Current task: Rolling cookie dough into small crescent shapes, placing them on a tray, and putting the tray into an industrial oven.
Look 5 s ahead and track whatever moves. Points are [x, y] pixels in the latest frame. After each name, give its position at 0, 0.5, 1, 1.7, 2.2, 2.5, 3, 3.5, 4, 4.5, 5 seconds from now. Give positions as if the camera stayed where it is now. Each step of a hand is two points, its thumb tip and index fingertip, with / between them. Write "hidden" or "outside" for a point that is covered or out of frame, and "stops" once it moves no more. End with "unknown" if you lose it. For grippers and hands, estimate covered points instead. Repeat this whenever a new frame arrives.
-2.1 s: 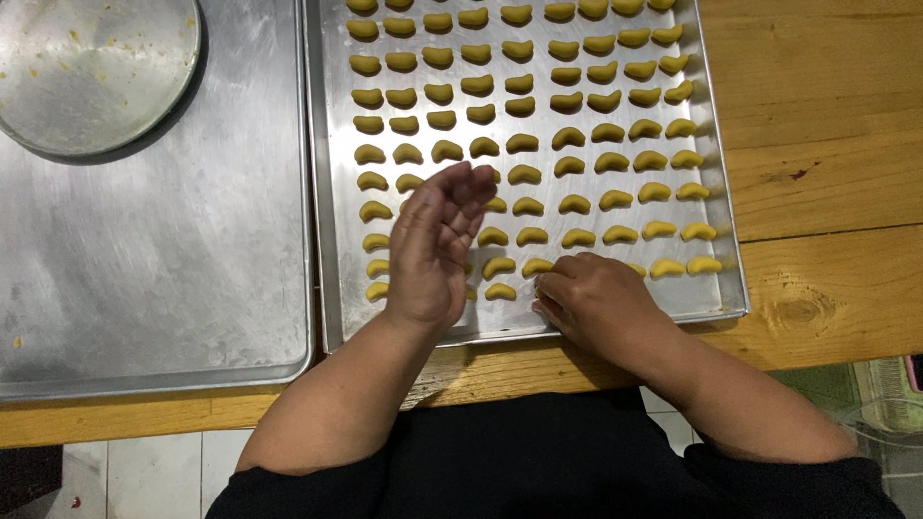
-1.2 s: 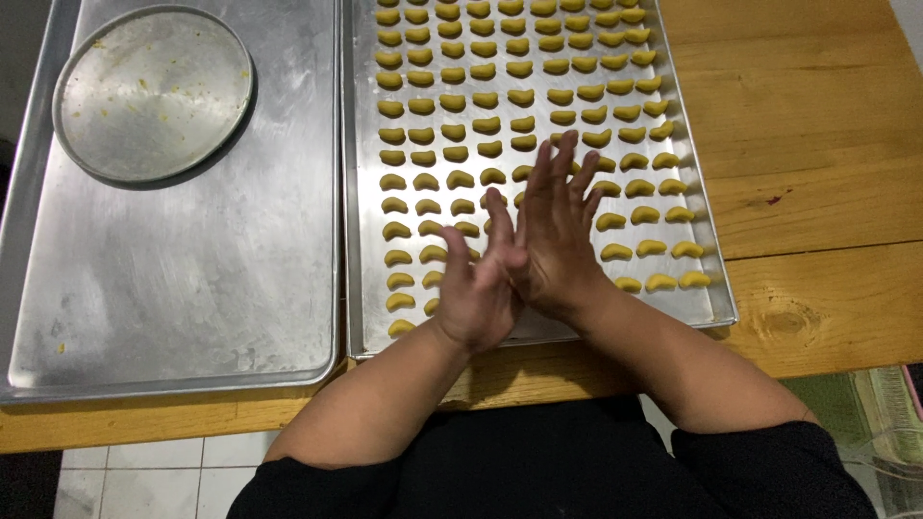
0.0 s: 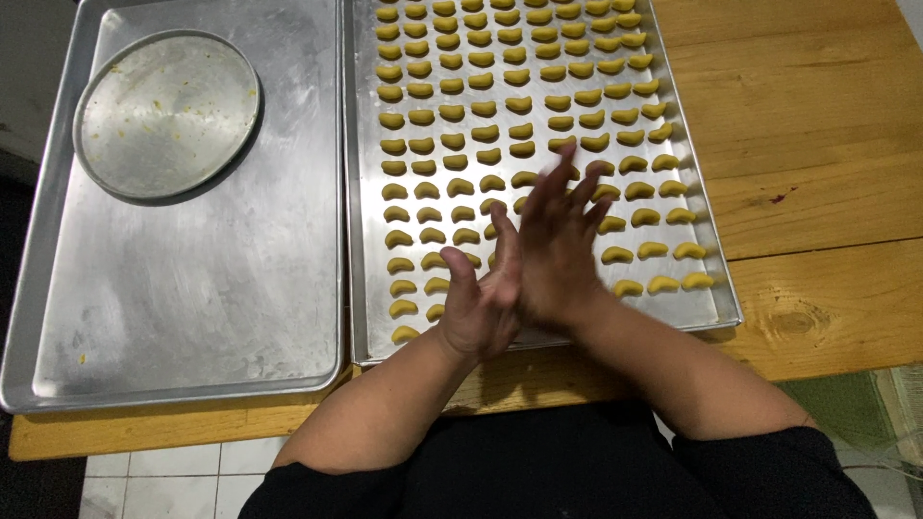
yellow dough crescent: hidden hidden hidden [512, 281] [501, 283] [499, 282] [518, 282] [589, 283] [583, 311] stops
left hand: [435, 251]/[524, 201] [432, 250]/[515, 202] [429, 240]/[529, 198] [431, 243]/[506, 206] [425, 222]/[534, 203] [413, 233]/[498, 203] [475, 266]/[473, 192] [473, 245]/[457, 189] [529, 259]/[537, 233] [528, 294]/[529, 267] [534, 301]/[524, 292]
right hand: [478, 258]/[550, 184] [510, 227]/[563, 177] [461, 286]/[521, 201] [498, 236]/[568, 149] [515, 272]/[542, 162] [506, 307]/[503, 268] [515, 292]/[516, 274] [591, 294]/[593, 275] [585, 327]/[588, 308] [577, 305]/[582, 284] [573, 297]/[580, 285]

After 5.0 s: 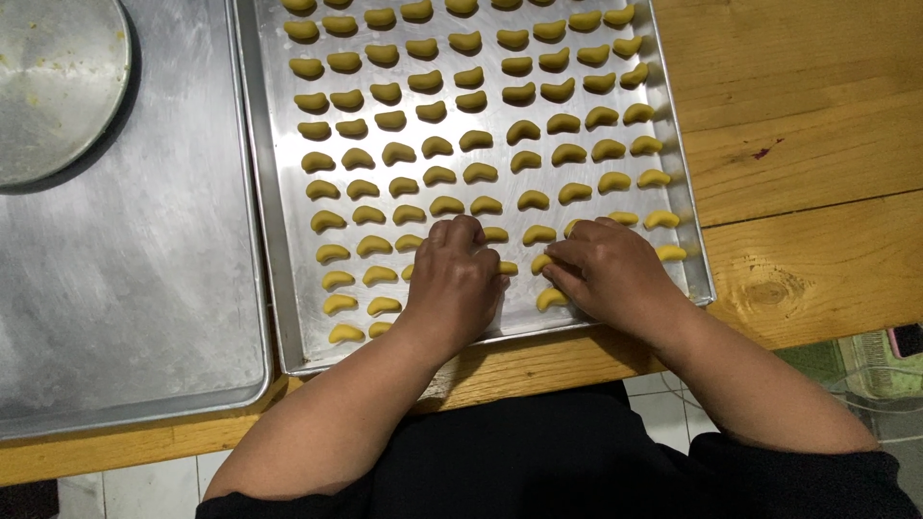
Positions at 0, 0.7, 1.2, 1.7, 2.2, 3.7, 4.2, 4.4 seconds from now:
left hand: [502, 280]/[491, 271] [506, 285]/[495, 271] [535, 302]/[533, 272] [541, 309]/[536, 290] [542, 308]/[534, 297] [391, 302]/[404, 278] stops
right hand: [545, 274]/[552, 260] [586, 273]/[592, 249] [621, 270]/[624, 242] [642, 268]/[644, 231] [649, 248]/[649, 232] [517, 306]/[507, 274] [457, 295]/[442, 273] [463, 296]/[444, 279]

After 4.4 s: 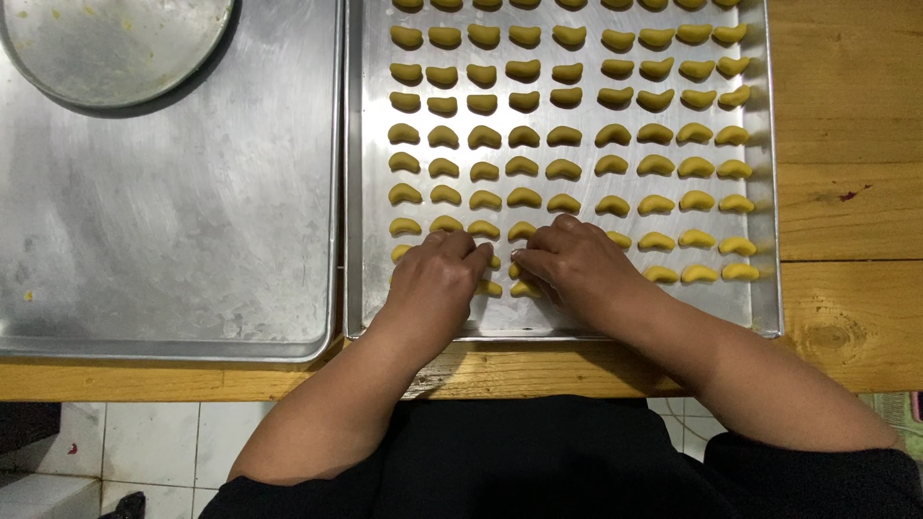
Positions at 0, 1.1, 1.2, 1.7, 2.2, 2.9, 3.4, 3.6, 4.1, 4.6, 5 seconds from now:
yellow dough crescent: [522, 288] [533, 297] [542, 299] [562, 301] hidden hidden hidden hidden hidden hidden hidden
yellow dough crescent: [489, 288] [506, 299] [511, 301] [531, 299] stops
yellow dough crescent: [448, 280] [448, 280] [448, 280] [448, 280] [448, 280] [448, 280] [448, 280] [448, 280] [451, 297] [483, 317] [493, 314]
left hand: [459, 276]/[485, 248] [494, 310]/[483, 307] [504, 313]/[489, 309] [530, 327]/[515, 311] [486, 282]/[484, 258] [427, 268]/[437, 249] [411, 274]/[416, 264] [404, 274]/[415, 246] [398, 299]/[407, 281] [393, 297]/[409, 272] [408, 298]/[418, 284]
right hand: [534, 277]/[518, 256] [542, 308]/[556, 297] [553, 311]/[566, 300] [570, 323]/[583, 304] [520, 287]/[522, 260] [483, 284]/[472, 256] [459, 278]/[449, 260] [450, 277]/[444, 253] [462, 301]/[467, 289] [496, 324]/[502, 311] [504, 288]/[493, 264]

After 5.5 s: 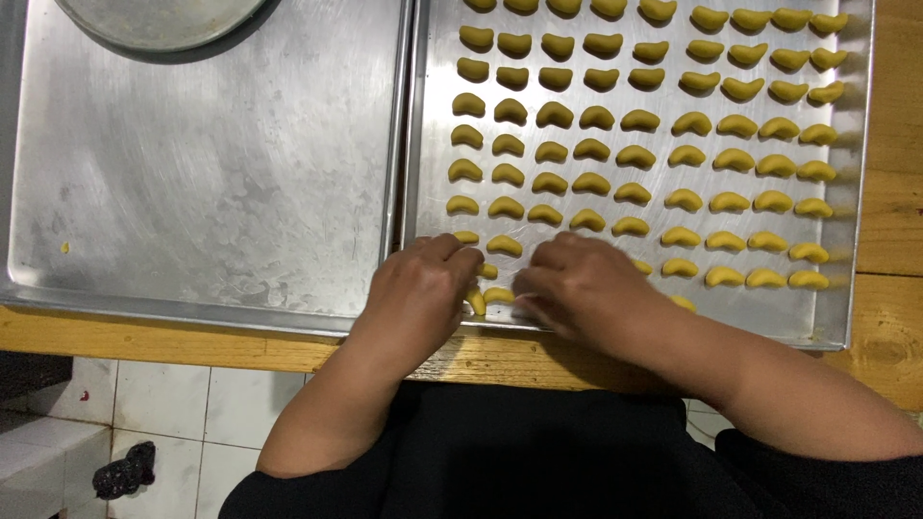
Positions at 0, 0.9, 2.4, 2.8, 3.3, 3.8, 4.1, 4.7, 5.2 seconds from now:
yellow dough crescent: [477, 303] [480, 303] [473, 299] [473, 300] [471, 294] [599, 269] [736, 274] [747, 285] hidden
yellow dough crescent: [499, 296] [514, 285] hidden hidden hidden [530, 286] stops
left hand: [462, 276]/[477, 258] [455, 285]/[472, 264] [461, 279]/[454, 276] [462, 289]/[447, 286] [458, 299]/[442, 298] [529, 300]/[528, 278] [598, 308]/[609, 281] [629, 279]/[660, 252] [519, 207]/[531, 190]
right hand: [520, 306]/[523, 290] [539, 288]/[539, 266] [484, 313]/[505, 305] [492, 314]/[508, 305] [494, 307]/[501, 300] [605, 281]/[612, 260] [735, 286]/[743, 261] [752, 294]/[755, 281] [660, 284]/[657, 254]

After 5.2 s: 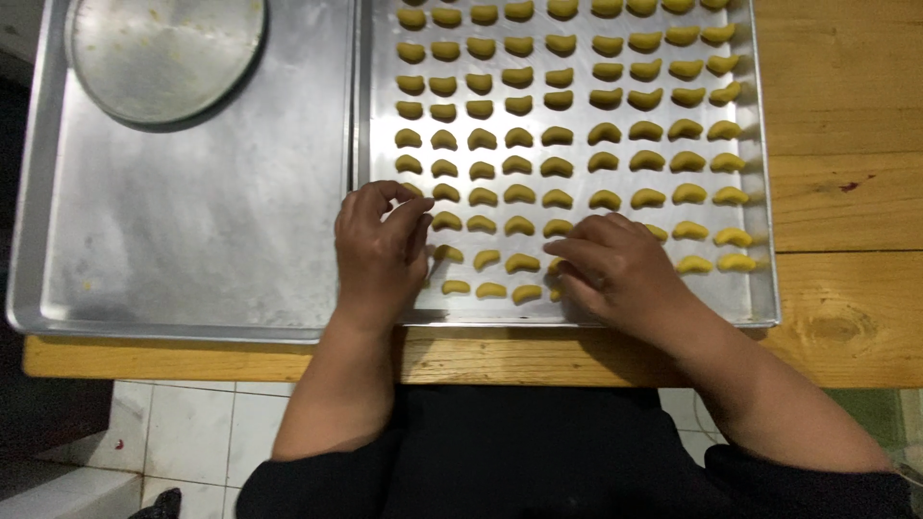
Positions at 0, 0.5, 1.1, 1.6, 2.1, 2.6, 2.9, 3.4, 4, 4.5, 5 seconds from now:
rectangular metal baking tray of cookies: [560, 161] [560, 161] [560, 161] [560, 161] [560, 161] [560, 161] [571, 101] [551, 91] [558, 63] [533, 104] [471, 122]
left hand: [425, 219]/[427, 203] [447, 284]/[445, 268] [451, 293]/[453, 280] [416, 306]/[418, 293] [421, 288]/[412, 285] [414, 300]/[408, 293] [405, 271]/[399, 248] [379, 222]/[379, 206] [381, 195]/[372, 182] [378, 184]/[365, 185] [323, 222]/[305, 209]
right hand: [563, 277]/[554, 251] [552, 254]/[554, 245] [508, 312]/[501, 282] [511, 301]/[505, 272] [706, 196]/[716, 172] [717, 197]/[744, 156] [765, 184]/[771, 179] [753, 160]/[760, 161] [769, 155]/[774, 172] [746, 177]/[740, 205] [681, 171]/[682, 211]

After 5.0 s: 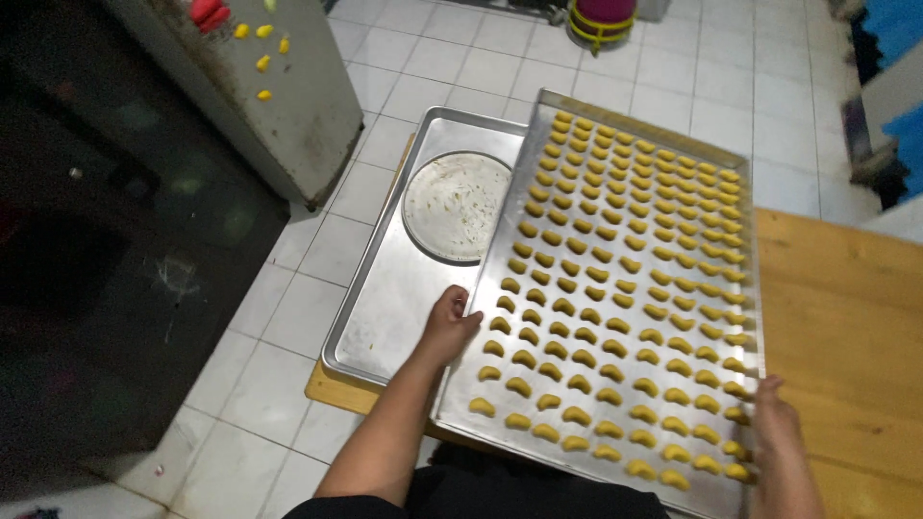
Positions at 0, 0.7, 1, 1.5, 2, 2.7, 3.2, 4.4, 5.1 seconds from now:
rectangular metal baking tray of cookies: [617, 281] [618, 258] [631, 258] [599, 211] [590, 188] [603, 135] [589, 62] [709, 4] [714, 2]
left hand: [482, 315]/[473, 301] [463, 355]/[449, 316] [470, 335]/[456, 294] [446, 298]/[436, 255] [436, 242]/[442, 200] [459, 218]/[459, 180] [451, 151]/[452, 113] [572, 89]/[567, 50] [574, 63]/[575, 25]
right hand: [773, 370]/[763, 404] [752, 335]/[739, 355] [752, 340]/[736, 362] [724, 305]/[711, 322] [700, 308]/[687, 326] [720, 234]/[712, 255] [705, 166]/[699, 187] [823, 73]/[808, 102] [819, 70]/[811, 96]

